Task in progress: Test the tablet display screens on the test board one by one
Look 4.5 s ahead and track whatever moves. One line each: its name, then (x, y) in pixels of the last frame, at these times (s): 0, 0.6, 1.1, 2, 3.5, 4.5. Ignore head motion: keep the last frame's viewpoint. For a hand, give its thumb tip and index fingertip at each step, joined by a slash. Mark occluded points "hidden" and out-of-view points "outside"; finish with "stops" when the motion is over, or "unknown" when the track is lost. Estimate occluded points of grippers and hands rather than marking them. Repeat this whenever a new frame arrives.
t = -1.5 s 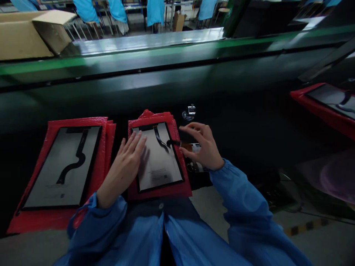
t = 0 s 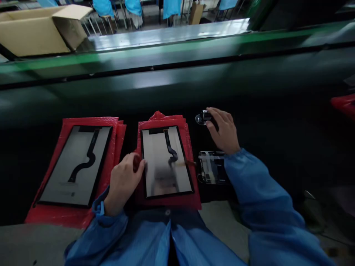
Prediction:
tablet display panel with black ribbon: (166, 162) (166, 162) (166, 160) (79, 161) stops
red bubble-wrap sleeve: (168, 163) (168, 163) (166, 165) (79, 164) stops
orange flex test cable: (187, 163) (187, 163) (176, 162) (204, 164) (188, 167) (189, 168)
left hand: (144, 159)/(142, 159) (138, 161)/(138, 166) (151, 160)/(147, 151) unknown
right hand: (206, 123)/(204, 112) (202, 113)/(202, 105) (185, 171)/(180, 158) (195, 167)/(193, 167) (183, 165)/(181, 165) (184, 165)/(182, 170)

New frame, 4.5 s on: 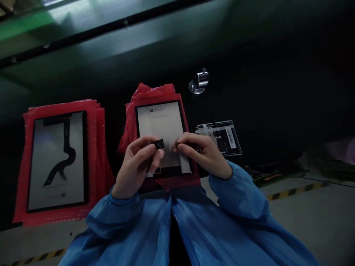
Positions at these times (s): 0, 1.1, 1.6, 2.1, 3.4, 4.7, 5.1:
tablet display panel with black ribbon: (163, 139) (163, 139) (163, 139) (163, 139) (163, 139) (137, 153) (154, 155)
orange flex test cable: (184, 147) (185, 150) (185, 150) (185, 151) (191, 142) stops
left hand: (157, 144)/(161, 143) (172, 144)/(172, 151) (173, 146)/(172, 152) (173, 148)/(171, 157) (139, 170)/(141, 174) (105, 152)/(115, 140) (120, 151)/(132, 148)
right hand: (177, 145)/(175, 151) (178, 150)/(177, 155) (177, 149)/(178, 156) (177, 152)/(177, 157) (160, 177)/(164, 150) (231, 149)/(206, 156) (219, 126)/(214, 124)

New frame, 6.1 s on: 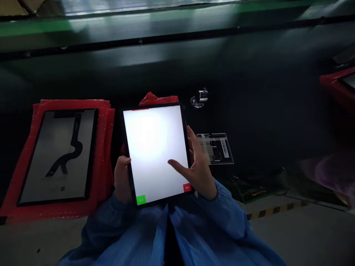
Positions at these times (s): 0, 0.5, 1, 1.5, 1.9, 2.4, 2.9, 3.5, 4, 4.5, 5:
tablet display panel with black ribbon: (158, 154) (166, 166) (168, 164) (169, 165) (168, 165) (172, 168) (171, 178) (170, 165) (170, 160) stops
clear protective film: hidden (166, 163) (158, 169) (156, 172) (156, 179) (149, 150) (151, 139) (148, 131) (151, 129) (150, 130) (147, 123)
left hand: (133, 158)/(140, 161) (140, 159)/(152, 164) (140, 165)/(139, 173) (137, 170)/(142, 178) (137, 169)/(149, 173) (149, 168)/(160, 169) (137, 156)/(157, 157) (140, 156)/(156, 149) (140, 154)/(150, 152) (136, 157)/(136, 163) (135, 150)/(146, 150)
right hand: (173, 157)/(188, 125) (190, 120)/(194, 129) (182, 208)/(191, 212) (186, 216)/(201, 219) (182, 227)/(195, 225) (162, 135)/(156, 111) (189, 100)/(169, 99) (188, 105)/(173, 107) (188, 106)/(171, 103) (195, 109)/(174, 106) (192, 109)/(174, 96)

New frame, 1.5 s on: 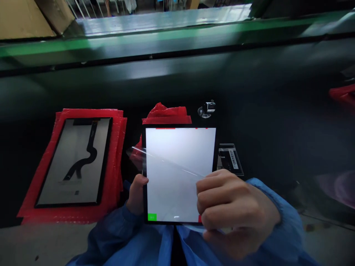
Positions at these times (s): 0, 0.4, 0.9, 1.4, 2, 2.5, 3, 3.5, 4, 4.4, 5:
tablet display panel with black ribbon: (179, 174) (177, 174) (182, 178) (182, 188) (180, 175) (180, 169) (178, 169) (177, 170) (177, 174) (177, 173) (173, 166)
clear protective film: (169, 181) (168, 188) (163, 159) (163, 148) (160, 140) (163, 138) (162, 139) (160, 133) (155, 130) (169, 153) (175, 168)
left hand: (148, 178)/(152, 186) (148, 177)/(159, 181) (159, 176)/(169, 178) (149, 164)/(168, 165) (151, 163)/(166, 158) (150, 162)/(159, 161) (145, 164)/(145, 171) (145, 157)/(155, 158) (142, 155)/(163, 158) (142, 155)/(157, 154) (140, 154)/(165, 155)
right hand: (202, 228)/(217, 232) (197, 240)/(210, 238) (176, 145)/(171, 123) (201, 114)/(181, 111) (200, 117)/(184, 119) (199, 118)/(182, 115) (206, 121)/(186, 117) (204, 122)/(186, 109) (192, 117)/(178, 116) (208, 106)/(199, 125) (176, 181)/(172, 179)

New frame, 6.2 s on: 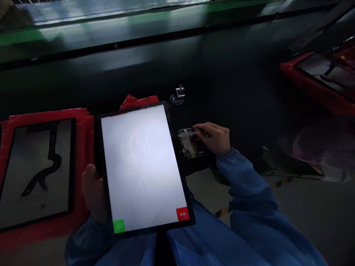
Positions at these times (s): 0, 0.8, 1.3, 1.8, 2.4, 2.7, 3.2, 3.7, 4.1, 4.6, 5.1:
tablet display panel with black ribbon: hidden (148, 149) (151, 152) (148, 149) (148, 148) (148, 148) (148, 148) (148, 148) (148, 148) (141, 152) (35, 178)
red bubble-wrap sleeve: (144, 148) (144, 148) (144, 148) (144, 148) (144, 148) (144, 148) (144, 148) (144, 148) (144, 148) (138, 155) (38, 181)
orange flex test cable: hidden hidden hidden (181, 132) (170, 146) (168, 147) (168, 133) (156, 147) (156, 147) (195, 134) (193, 138)
right hand: (196, 129)/(192, 128) (158, 137)/(144, 137) (159, 110)/(156, 96) (177, 115)/(177, 104) (162, 150)/(162, 148) (162, 148)/(160, 150) (167, 128)/(161, 129) (179, 93)/(176, 86) (166, 130)/(163, 123) (174, 138)/(173, 139) (178, 139)/(177, 138)

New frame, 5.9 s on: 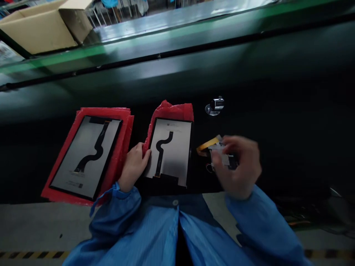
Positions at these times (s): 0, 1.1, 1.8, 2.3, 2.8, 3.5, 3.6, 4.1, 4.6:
tablet display panel with black ribbon: (169, 151) (179, 140) (152, 156) (160, 139) (163, 136) (167, 140) (166, 140) (161, 140) (176, 145)
red bubble-wrap sleeve: (168, 129) (157, 146) (159, 144) (161, 142) (164, 140) (168, 141) (167, 142) (163, 143) (177, 145)
orange flex test cable: (209, 144) hidden (196, 156) (196, 156) (196, 156) (196, 156) (196, 156) (197, 153) (206, 141)
left hand: (148, 149)/(146, 146) (139, 161)/(135, 153) unknown
right hand: (204, 155)/(208, 145) (194, 151)/(183, 140) (165, 183)/(152, 169) (169, 160)/(156, 150) (165, 156)/(154, 149) (166, 163)/(156, 156) (165, 165)/(157, 158) (200, 159)/(197, 151) (206, 146)/(201, 149)

